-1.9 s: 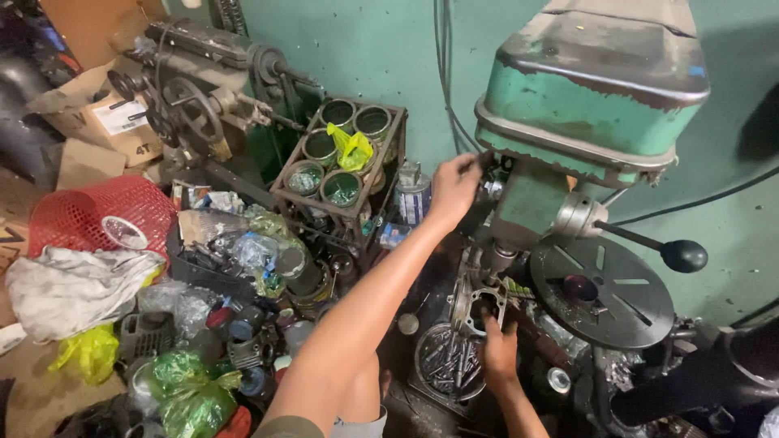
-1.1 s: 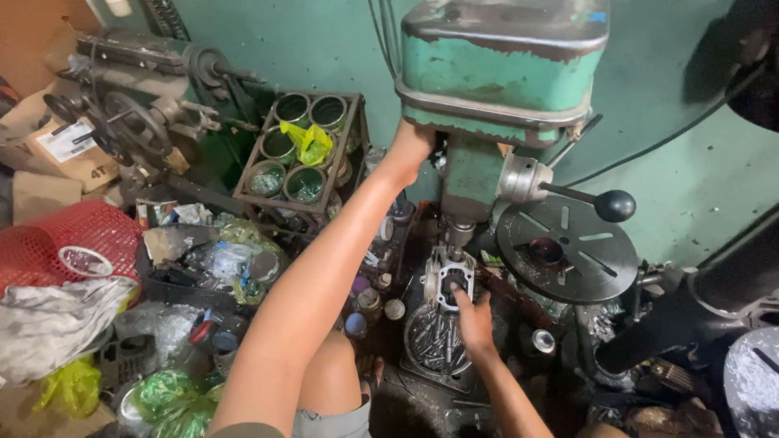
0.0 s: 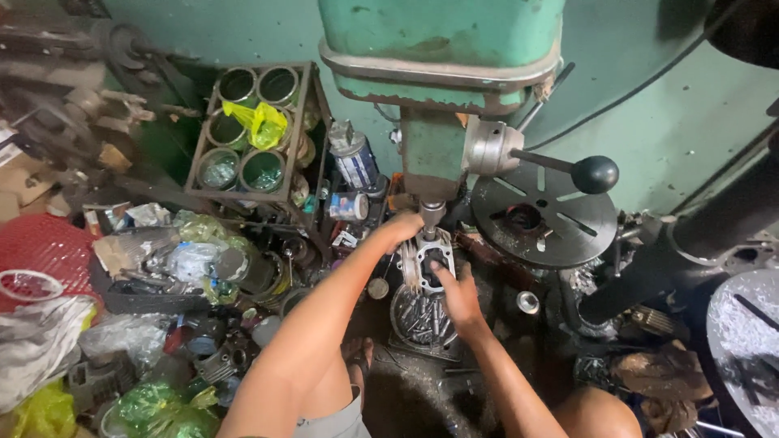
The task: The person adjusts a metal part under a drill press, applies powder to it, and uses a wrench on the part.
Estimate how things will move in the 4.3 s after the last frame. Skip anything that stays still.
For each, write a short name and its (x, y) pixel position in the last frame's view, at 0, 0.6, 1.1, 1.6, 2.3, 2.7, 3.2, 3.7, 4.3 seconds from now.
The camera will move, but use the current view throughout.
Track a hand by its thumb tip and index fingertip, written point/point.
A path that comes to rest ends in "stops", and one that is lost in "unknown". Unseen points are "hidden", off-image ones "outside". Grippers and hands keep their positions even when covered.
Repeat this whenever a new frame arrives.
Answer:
steel combination wrench: (436, 316) (444, 312) (445, 308) (447, 312) (449, 312) (445, 312) (452, 326) (444, 317) hidden
left hand: (434, 223)/(426, 231) (442, 209)/(434, 222) (449, 204)/(439, 215) (447, 209)/(439, 212) (445, 215)/(442, 217) (447, 208)/(441, 212) (443, 213)/(437, 224) (451, 212)/(440, 214) (451, 216)/(439, 216)

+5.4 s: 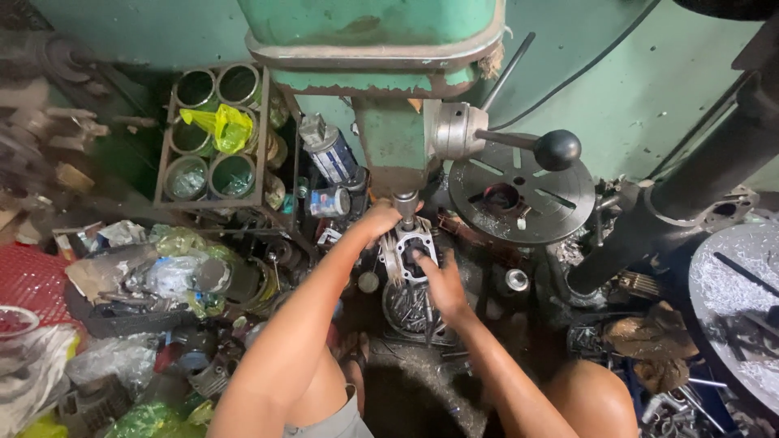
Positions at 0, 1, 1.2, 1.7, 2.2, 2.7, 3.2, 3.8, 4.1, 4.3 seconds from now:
right hand: (413, 250)/(449, 250) (407, 250)/(440, 248) (404, 255)/(435, 249) (410, 259)/(442, 256) (408, 255)/(439, 251) (405, 255)/(427, 253) (406, 251)/(428, 252) (403, 248)/(440, 249) (402, 253)/(433, 251) (409, 253)/(444, 254)

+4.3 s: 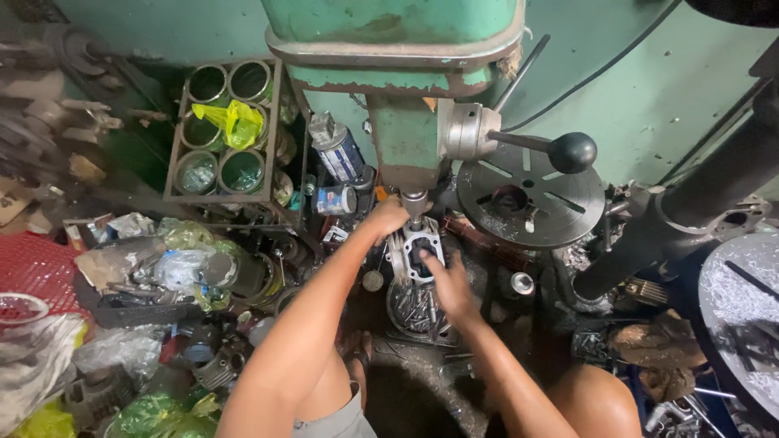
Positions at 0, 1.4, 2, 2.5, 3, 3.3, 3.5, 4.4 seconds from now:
finned aluminium cylinder head: (416, 253) (417, 253) (417, 252) (414, 253) (410, 251) (412, 259) (416, 265) (434, 266)
steel combination wrench: (433, 314) (438, 319) (433, 315) (432, 313) (414, 313) (412, 322) (421, 329) hidden
left hand: (428, 204)/(420, 214) (420, 214)/(416, 222) (425, 205)/(417, 214) (412, 211)/(411, 213) (376, 147)/(378, 171) (333, 86)/(339, 107) (341, 56)/(350, 57) (406, 236)/(416, 250)
right hand: (420, 250)/(454, 253) (423, 254)/(450, 251) (422, 255)/(445, 253) (414, 251)/(452, 252) (416, 256)/(425, 257) (415, 267)/(452, 257) (419, 271)/(458, 262) (690, 172)/(651, 191)

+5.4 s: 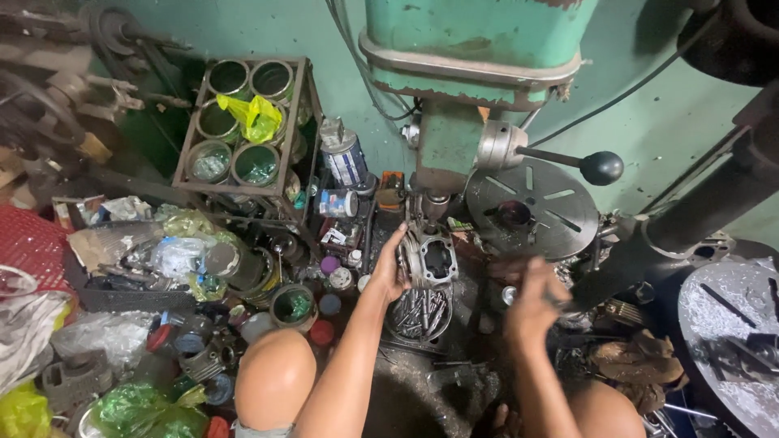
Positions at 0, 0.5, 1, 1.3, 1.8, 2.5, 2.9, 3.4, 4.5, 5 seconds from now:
finned aluminium cylinder head: (431, 259) (428, 257) (435, 265) (438, 261) (423, 274) (427, 309) (431, 275) (435, 267) (438, 262) (435, 259)
steel combination wrench: (550, 298) (451, 319) (514, 279) (397, 281) (443, 298) (441, 334) (440, 349) (423, 348) (437, 357) (443, 332)
left hand: (406, 226)/(416, 245) (404, 226)/(414, 244) (414, 223)/(425, 244) (420, 233)/(420, 257) (415, 235)/(427, 254) (422, 262)/(432, 286) (393, 248)/(418, 269) (411, 247)/(419, 260) (417, 230)/(426, 247) (417, 230)/(426, 246)
right hand: (533, 254)/(501, 273) (453, 285)/(422, 287) (529, 236)/(491, 271) (371, 276)/(383, 288) (441, 261)/(428, 266) (423, 282)/(430, 283) (450, 274)/(447, 290) (437, 275)/(429, 288) (437, 272)/(429, 290) (417, 297)/(414, 319)

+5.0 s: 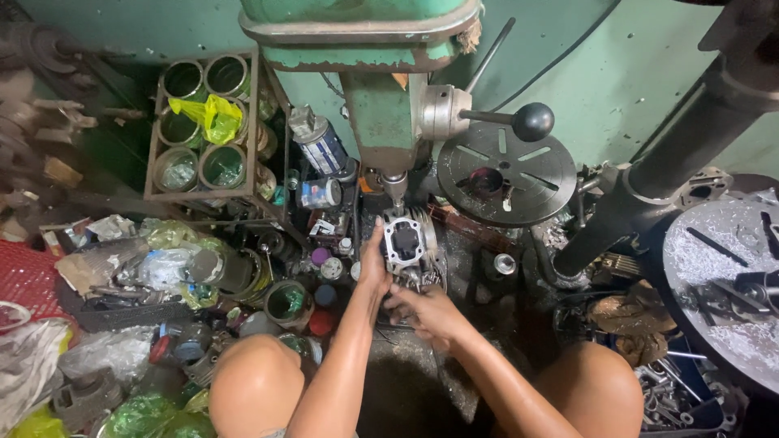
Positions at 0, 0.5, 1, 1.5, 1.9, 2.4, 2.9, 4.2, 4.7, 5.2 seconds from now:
steel combination wrench: (420, 316) (475, 278) (468, 244) (489, 258) (397, 282) (471, 243) (473, 234) hidden hidden hidden
left hand: (385, 214)/(399, 230) (382, 217)/(396, 226) (381, 218)/(395, 230) (383, 218)/(396, 231) (384, 223)/(390, 242) (385, 219)/(399, 233) (385, 216)/(401, 232) (374, 226)/(364, 231) (321, 76)/(302, 54) (417, 206)/(413, 193)
right hand: (388, 284)/(391, 307) (503, 226)/(463, 237) (521, 225)/(479, 230) (506, 235)/(470, 238) (385, 278)/(375, 271) (487, 202)/(480, 213) (493, 192)/(502, 216) (410, 239)/(425, 240) (416, 244)/(427, 250) (425, 236)/(433, 243)

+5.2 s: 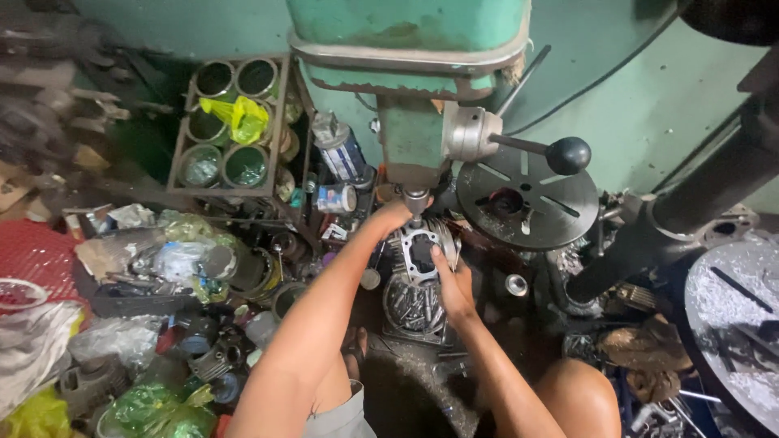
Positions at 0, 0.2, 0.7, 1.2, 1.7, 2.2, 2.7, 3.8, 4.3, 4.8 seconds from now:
left hand: (425, 213)/(422, 200) (443, 201)/(426, 197) (446, 202)/(424, 198) (443, 201)/(425, 198) (445, 201)/(425, 200) (446, 199)/(425, 199) (444, 204)/(424, 199) stops
right hand: (429, 241)/(437, 249) (429, 240)/(437, 248) (427, 234)/(433, 247) (422, 234)/(432, 245) (427, 228)/(433, 240) (422, 223)/(442, 238) (426, 228)/(438, 237) (427, 231)/(441, 240) (430, 232)/(441, 242) (425, 228)/(446, 241)

